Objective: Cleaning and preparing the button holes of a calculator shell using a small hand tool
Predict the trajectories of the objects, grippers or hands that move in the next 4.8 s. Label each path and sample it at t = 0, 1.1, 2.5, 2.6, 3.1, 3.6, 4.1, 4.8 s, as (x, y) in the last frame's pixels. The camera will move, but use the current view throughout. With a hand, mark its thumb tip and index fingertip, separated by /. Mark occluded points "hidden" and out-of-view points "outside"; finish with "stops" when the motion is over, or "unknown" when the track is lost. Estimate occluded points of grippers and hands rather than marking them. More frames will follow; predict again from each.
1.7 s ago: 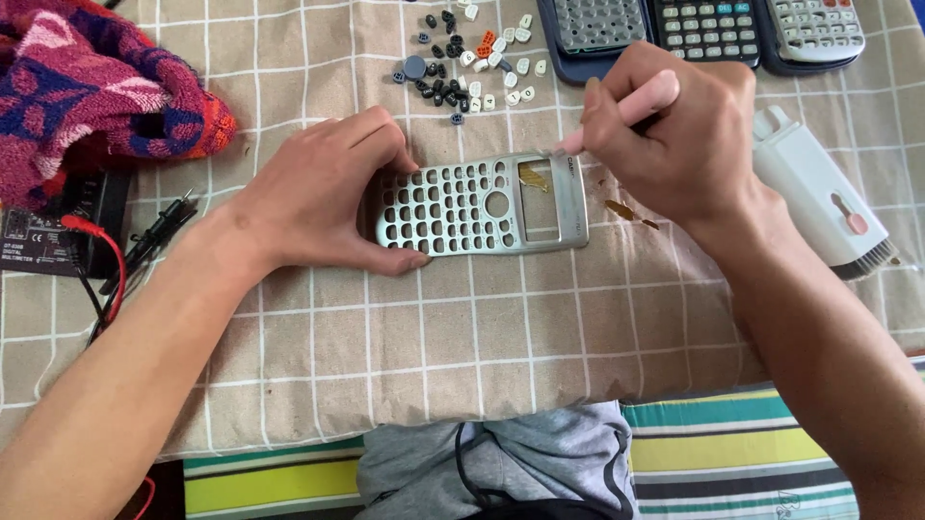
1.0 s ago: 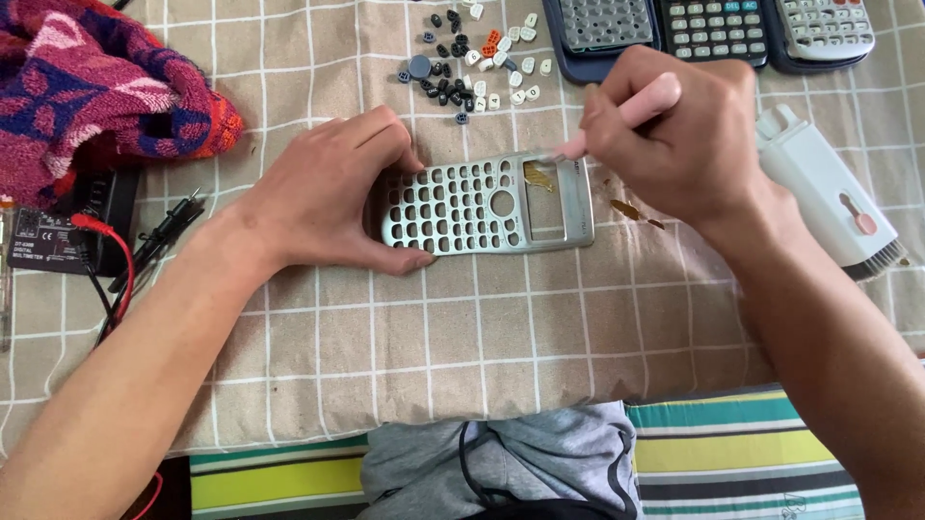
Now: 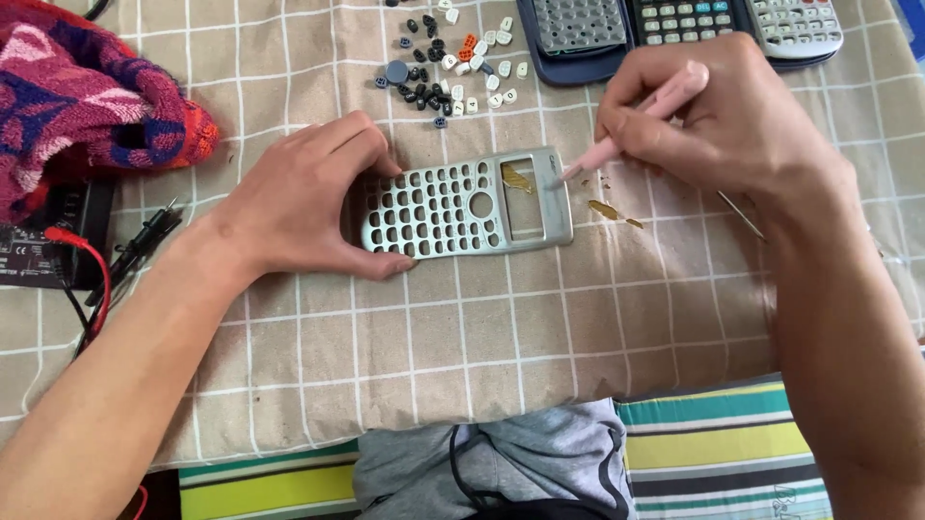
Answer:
pink pen-shaped cleaning tool: (633, 124) (617, 167) (637, 105) (640, 111) (626, 98) (612, 155) (569, 177) (573, 184)
right hand: (625, 111)/(618, 143) (606, 159)/(605, 187) (621, 74)/(625, 121) (618, 93)/(621, 124) (625, 87)/(610, 110) (596, 141)/(594, 174) (552, 165)/(561, 192) (559, 166)/(563, 200)

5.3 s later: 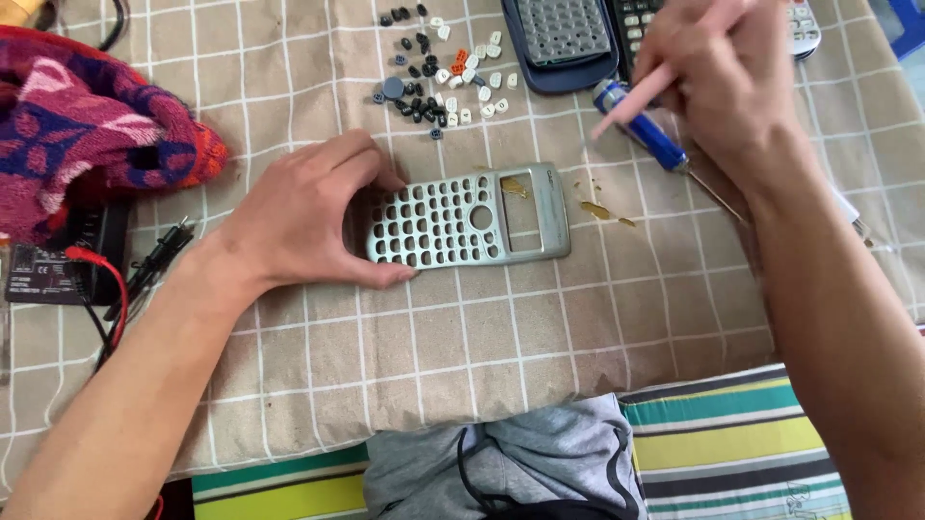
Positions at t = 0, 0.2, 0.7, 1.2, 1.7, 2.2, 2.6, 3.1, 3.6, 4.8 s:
silver calculator front shell: (468, 220) (469, 240) (453, 252) (441, 314) (445, 325) stops
pink pen-shaped cleaning tool: (669, 69) (687, 40) (630, 227) (632, 234) (632, 234) (689, 251) (713, 261) (722, 266) (718, 261) (641, 235)
pink and purple patterned towel: (90, 130) (90, 130) (90, 130) (90, 130) (90, 130) (72, 111) (96, 76) (570, 162) (514, 111) (86, 47)
left hand: (404, 281)/(390, 197) (405, 298)/(395, 205) (391, 316)/(382, 213) (376, 377)/(373, 271) (383, 383)/(380, 282) (125, 127)/(29, 50) (115, 40)/(38, 42) (573, 210)/(561, 166) (503, 165)/(478, 135) outside/(5, 4)
right hand: (665, 58)/(641, 82) outside/(685, 61) (657, 237)/(677, 209) (746, 207)/(790, 143) (744, 192)/(801, 132) (677, 277)/(717, 267) (701, 280)/(738, 273) (716, 277)/(742, 281) (714, 275)/(740, 280) (632, 250)/(655, 240)

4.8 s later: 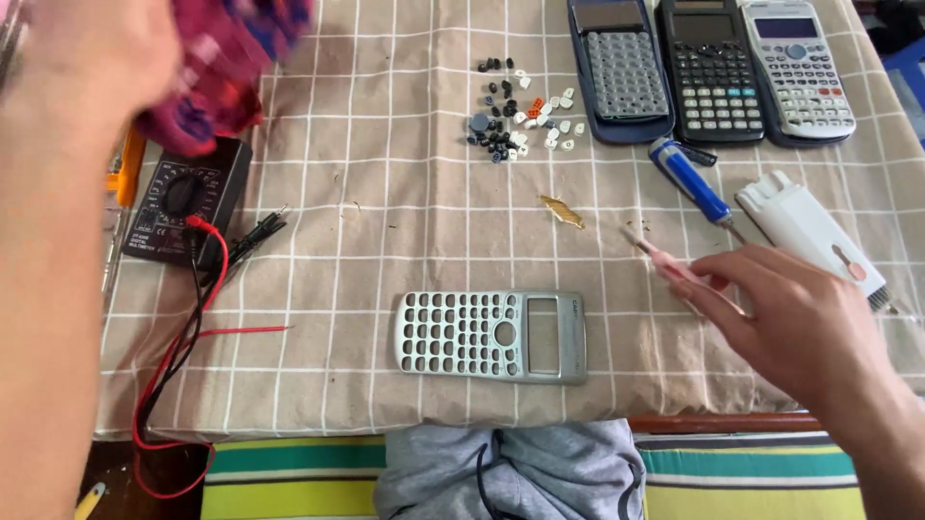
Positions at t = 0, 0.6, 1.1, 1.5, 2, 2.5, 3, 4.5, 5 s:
silver calculator front shell: (490, 335) (490, 335) (533, 306) (555, 296) (550, 298) (539, 300) (544, 305) (543, 298) (549, 295)
pink pen-shaped cleaning tool: (682, 274) (638, 222) (554, 196) (547, 174) stops
pink and purple patterned towel: (220, 58) (205, 101) stops
white multi-function cleaning brush: (811, 237) (811, 237) (811, 237) (811, 237) (883, 215) (528, 267) (557, 234) hidden hidden
left hand: (174, 31)/(179, 19) (460, 359)/(456, 202) (513, 360)/(494, 265) (520, 357)/(517, 246) (486, 366)/(485, 237) (471, 346)/(471, 264) (477, 346)/(469, 263) (477, 333)/(464, 270) (479, 334)/(464, 265)
right hand: (677, 284)/(697, 278) (617, 217)/(630, 211) (557, 202)/(569, 189) (603, 186)/(599, 147) (838, 230)/(890, 169) (524, 316)/(512, 229) (541, 268)/(545, 194) unknown

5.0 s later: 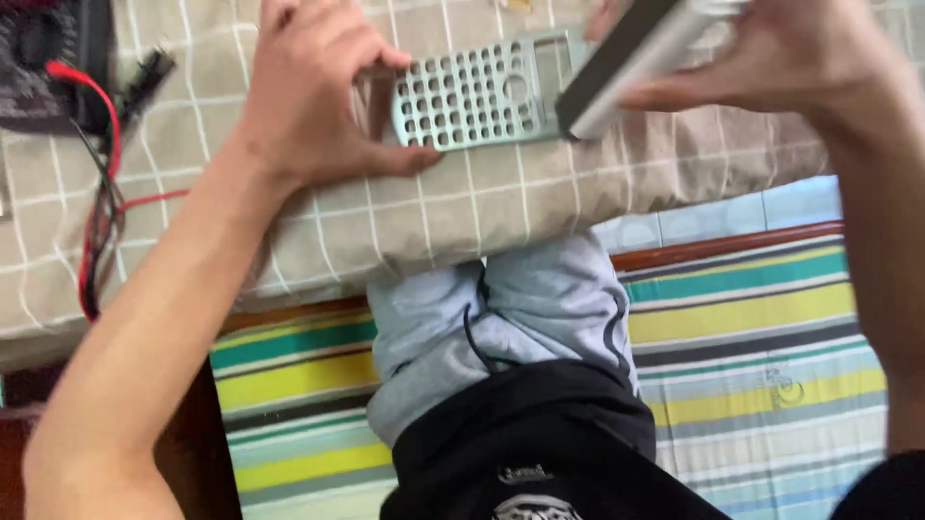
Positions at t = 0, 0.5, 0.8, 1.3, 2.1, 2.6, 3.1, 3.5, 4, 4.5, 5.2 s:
white multi-function cleaning brush: hidden outside outside outside outside outside outside outside (644, 28) outside outside

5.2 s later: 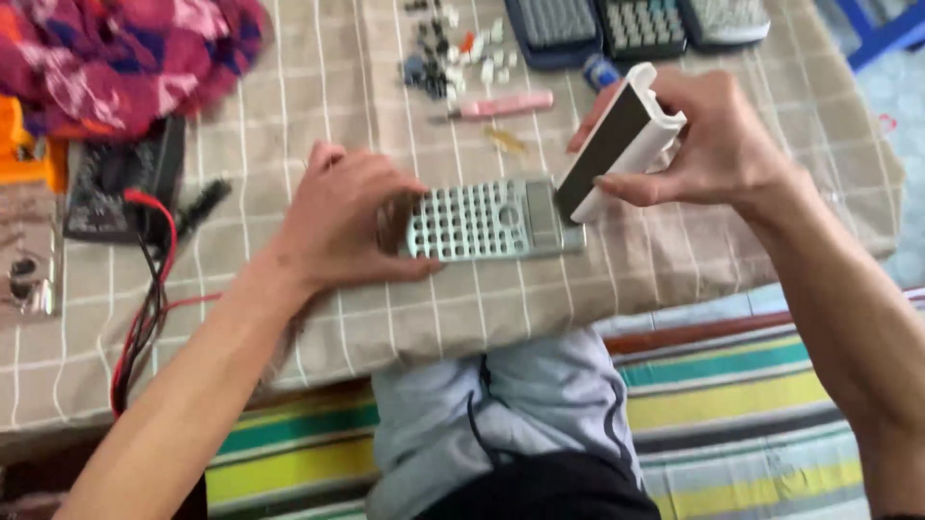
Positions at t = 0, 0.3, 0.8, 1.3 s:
white multi-function cleaning brush: (619, 143) (532, 107) (571, 99) (527, 117)
left hand: (435, 269)/(420, 210) (441, 273)/(424, 201) (443, 273)/(427, 202) (448, 275)/(434, 197)
right hand: (594, 183)/(590, 139) (517, 141)/(516, 84) (554, 128)/(555, 84) (499, 153)/(513, 110)

